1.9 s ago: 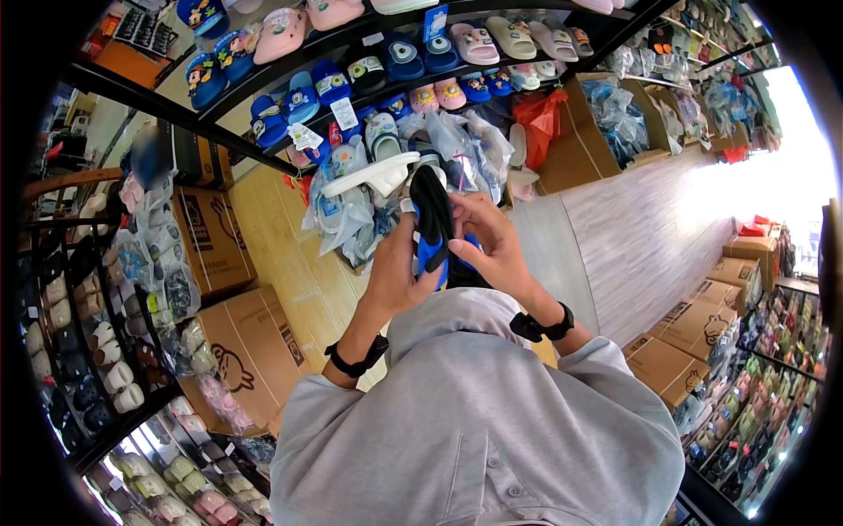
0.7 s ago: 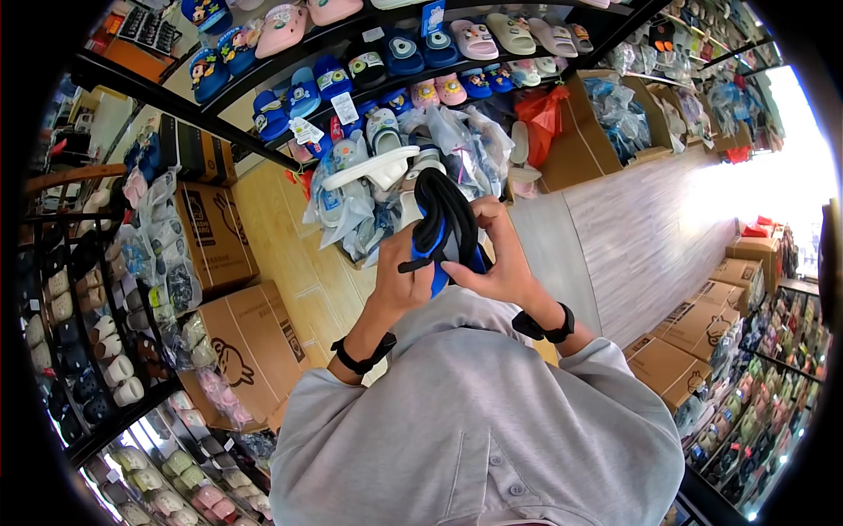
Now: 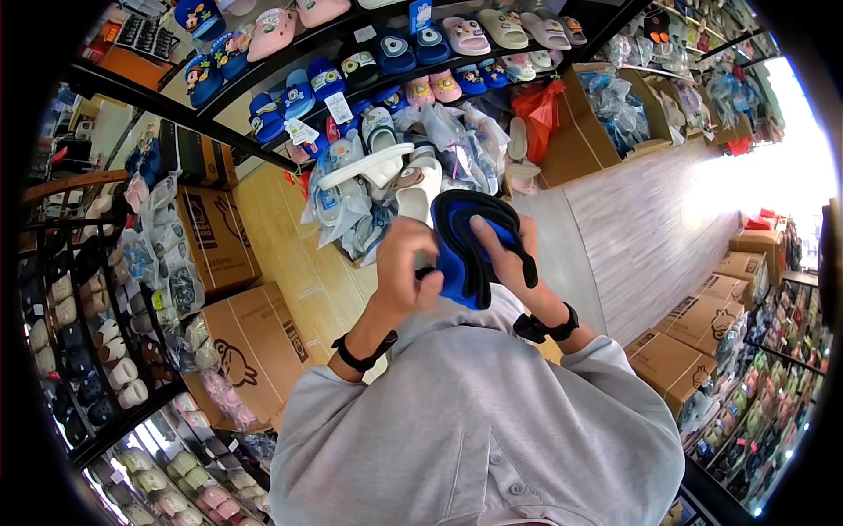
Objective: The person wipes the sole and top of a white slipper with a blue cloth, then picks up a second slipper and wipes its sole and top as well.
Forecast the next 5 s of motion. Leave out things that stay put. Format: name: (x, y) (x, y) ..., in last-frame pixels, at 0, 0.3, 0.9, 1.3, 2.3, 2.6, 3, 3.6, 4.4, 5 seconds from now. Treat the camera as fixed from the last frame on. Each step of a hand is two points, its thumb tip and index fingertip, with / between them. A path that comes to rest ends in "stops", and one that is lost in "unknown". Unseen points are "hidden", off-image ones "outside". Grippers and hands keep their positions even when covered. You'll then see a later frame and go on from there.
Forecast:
blue cloth with black trim: (469, 245) (470, 250) (488, 238) (496, 218) (496, 192) (495, 161) (510, 125) (517, 145) (540, 148) (550, 140)
left hand: (452, 271)/(437, 242) (440, 228)/(434, 171) (477, 235)/(464, 174) (504, 252)/(476, 183) (513, 240)/(502, 231) (510, 198)/(495, 189) (515, 125)/(515, 116) (478, 113)/(470, 120) (520, 151)/(500, 141) (531, 142)/(513, 127)
right hand: (469, 218)/(460, 204) (468, 220)/(460, 207) (474, 208)/(478, 189) (473, 221)/(481, 184) (502, 192)/(512, 170) (523, 138)/(493, 142) (520, 96)/(498, 98) (518, 119)/(494, 113) (543, 116)/(515, 116) (552, 127)/(547, 110)

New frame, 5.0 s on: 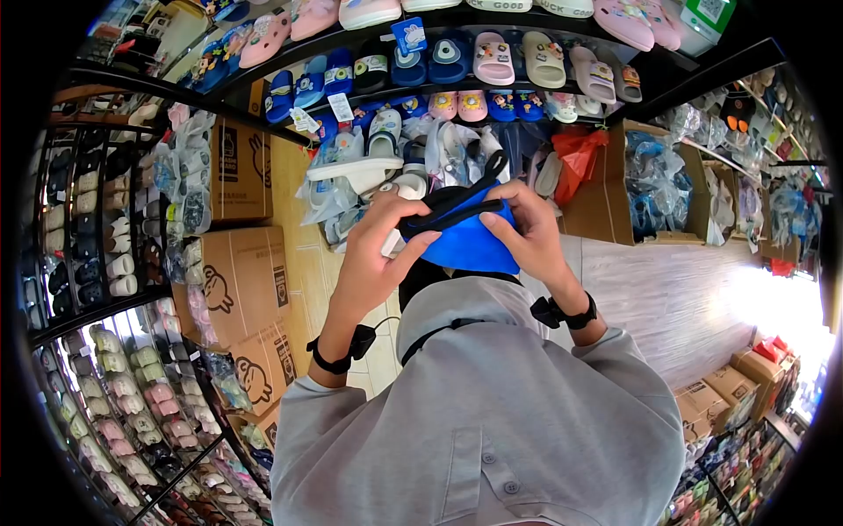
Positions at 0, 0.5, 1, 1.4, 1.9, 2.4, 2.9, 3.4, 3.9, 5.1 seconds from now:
blue cloth with black trim: (464, 231) (457, 254) (455, 277) (456, 278) (452, 270) (462, 248) (500, 228) (497, 234) (485, 239) (487, 231)
pair of white bear slippers: (395, 181) (395, 181) (395, 181) (395, 181) (395, 181) (395, 181) (395, 181) (389, 203) (392, 204) (398, 195)
left hand: (431, 231)/(417, 209) (428, 278)/(406, 250) (433, 304)/(417, 276) (427, 292)/(411, 271) (422, 281)/(404, 263) (395, 226)/(375, 203) (379, 223)/(365, 222) (377, 198)/(376, 206) (387, 199)/(383, 199) (379, 207)/(382, 185)
right hand: (480, 215)/(484, 192) (511, 192)/(494, 180) (467, 259)/(447, 241) (467, 261)/(454, 249) (474, 298)/(448, 240) (469, 232)/(458, 213) (519, 190)/(503, 184) (513, 197)/(498, 191) (499, 203)/(485, 195) (503, 194)/(489, 188)

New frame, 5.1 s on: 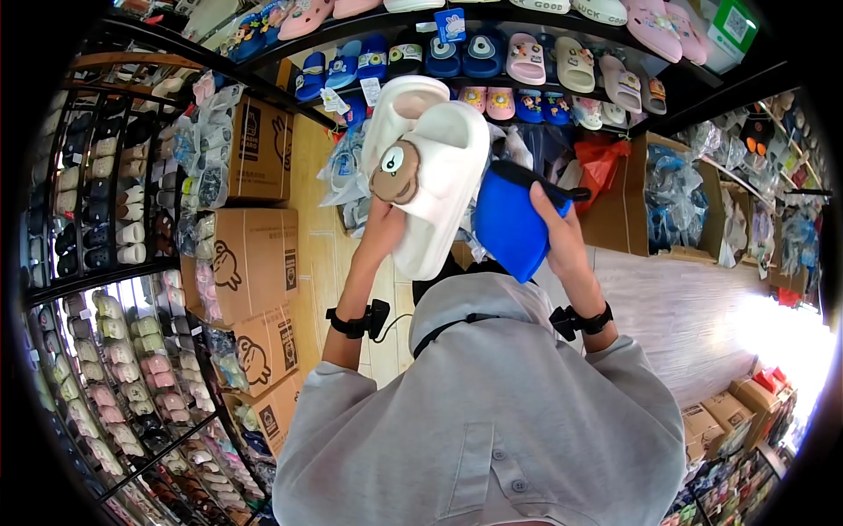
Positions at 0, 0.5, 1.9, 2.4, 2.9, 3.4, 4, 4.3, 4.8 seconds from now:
blue cloth with black trim: (514, 220) (494, 230) (460, 209) (376, 264) (296, 270) (264, 284) (260, 299) (234, 242) (251, 236)
pair of white bear slippers: (427, 178) (526, 137) (326, 179) (265, 173) (204, 198) (222, 221) (225, 242) (202, 274) (211, 281)
left hand: (406, 188)/(411, 167) (410, 187)/(412, 168) (373, 214)/(376, 172) (338, 187)/(350, 158) (312, 198)/(319, 163) (295, 212)/(315, 189) (274, 224)/(293, 199) (270, 234)/(287, 210) (275, 236)/(293, 217)
right hand: (533, 183)/(518, 178) (479, 262)/(450, 250) (443, 245)/(405, 265) (364, 299)/(324, 310) (290, 299)/(259, 292) (261, 311)/(238, 300) (261, 324)/(242, 315) (241, 254)/(213, 236) (257, 244)/(227, 218)

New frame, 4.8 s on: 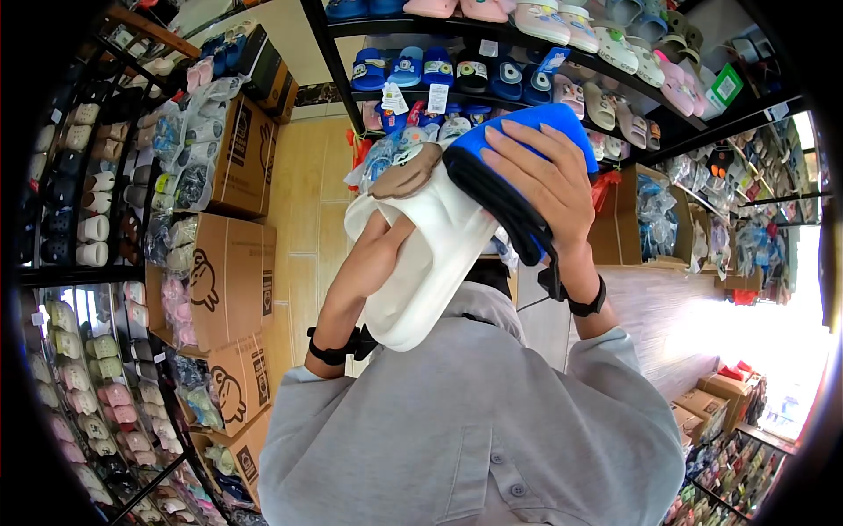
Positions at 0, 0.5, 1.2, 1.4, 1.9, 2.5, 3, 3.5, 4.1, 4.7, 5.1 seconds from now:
blue cloth with black trim: (519, 176) (515, 199) (507, 217) (447, 297) (463, 262) (464, 280) (516, 218) (519, 218) (503, 232) (472, 273) (492, 240)
pair of white bear slippers: (427, 229) (419, 232) (408, 235) (416, 207) (412, 204) (429, 206) (419, 239) (425, 238) (412, 232) (434, 208) (409, 225)
left hand: (413, 209)/(421, 193) (413, 210)/(420, 197) (398, 214)/(403, 197) (390, 204)/(396, 191) (408, 217)/(414, 195) (412, 217)/(416, 194) (417, 223)/(426, 204) (419, 218)/(427, 198) (419, 215)/(423, 192) (418, 216)/(424, 201) (418, 222)/(427, 207)
right hand: (501, 192)/(486, 146) (497, 227)/(480, 194) (486, 240)/(469, 207) (440, 336)/(410, 326) (448, 297)/(418, 282) (449, 318)/(422, 308) (492, 237)/(483, 201) (495, 234)/(487, 199) (480, 254)/(461, 228) (457, 301)/(429, 295) (472, 265)/(450, 238)

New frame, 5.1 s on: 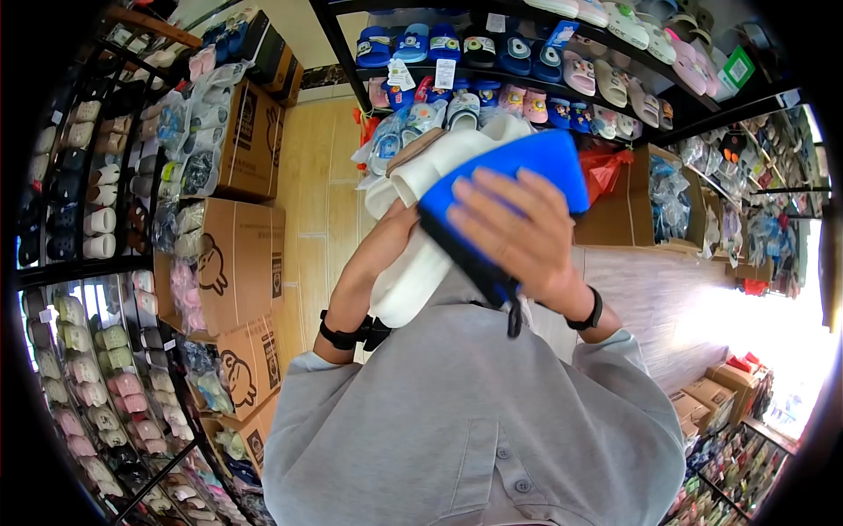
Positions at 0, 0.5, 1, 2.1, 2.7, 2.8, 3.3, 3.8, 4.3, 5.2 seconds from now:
blue cloth with black trim: (502, 206) (491, 223) (485, 241) (672, 241) (665, 302) (676, 300) (685, 281) (680, 239) (673, 206) (633, 223)
pair of white bear slippers: (416, 197) (431, 183) (442, 181) (559, 232) (609, 245) (620, 245) (643, 230) (631, 199) (610, 173) (599, 186)
left hand: (425, 193)/(435, 179) (441, 193)/(451, 181) (427, 187)/(438, 177) (561, 220)/(568, 210) (610, 236)/(598, 226) (620, 240)/(610, 229) (644, 218)/(638, 210) (633, 192)/(631, 188) (611, 173)/(609, 174) (589, 179)/(592, 177)
right hand: (480, 233)/(456, 204) (474, 253)/(447, 228) (470, 271)/(439, 252) (647, 252)/(664, 221) (655, 318)/(656, 302) (665, 316)/(668, 298) (674, 292)/(673, 273) (663, 242)/(671, 218) (656, 208)/(662, 182) (611, 232)/(616, 204)

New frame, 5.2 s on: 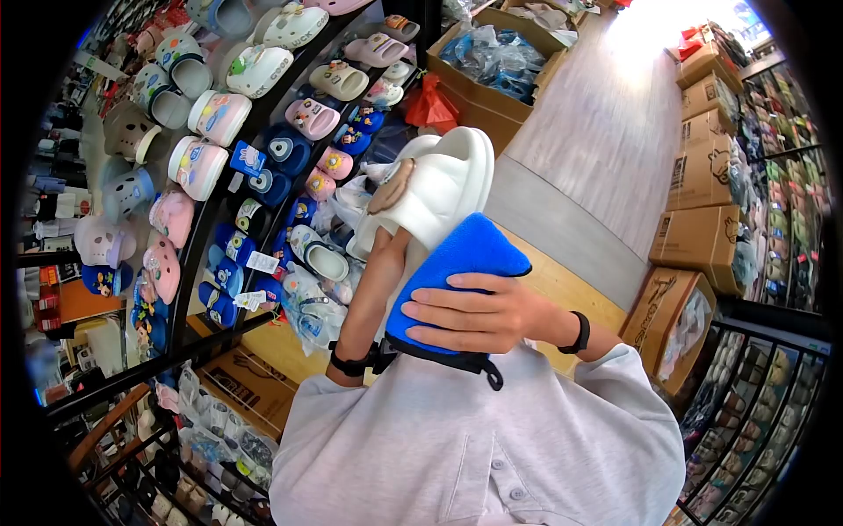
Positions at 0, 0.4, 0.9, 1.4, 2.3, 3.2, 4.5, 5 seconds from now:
blue cloth with black trim: (456, 289) (471, 282) (452, 287) (472, 272) (506, 257) (535, 245) (552, 255) (509, 284)
pair of white bear slippers: (421, 210) (434, 211) (425, 206) (435, 199) (443, 213) (453, 223) (446, 185) (430, 175)
left hand: (407, 227)/(410, 209) (416, 214)/(417, 206) (406, 212)/(408, 201) (417, 203)/(421, 197) (426, 211)/(431, 202) (448, 216)/(448, 201) (415, 195)/(432, 182) (432, 191)/(411, 134)
right hand: (448, 325)/(418, 321) (457, 314)/(428, 303) (442, 322)/(409, 318) (458, 302)/(431, 293) (487, 282)/(466, 261) (517, 263)/(501, 250) (530, 263)/(527, 237) (489, 309)/(467, 285)

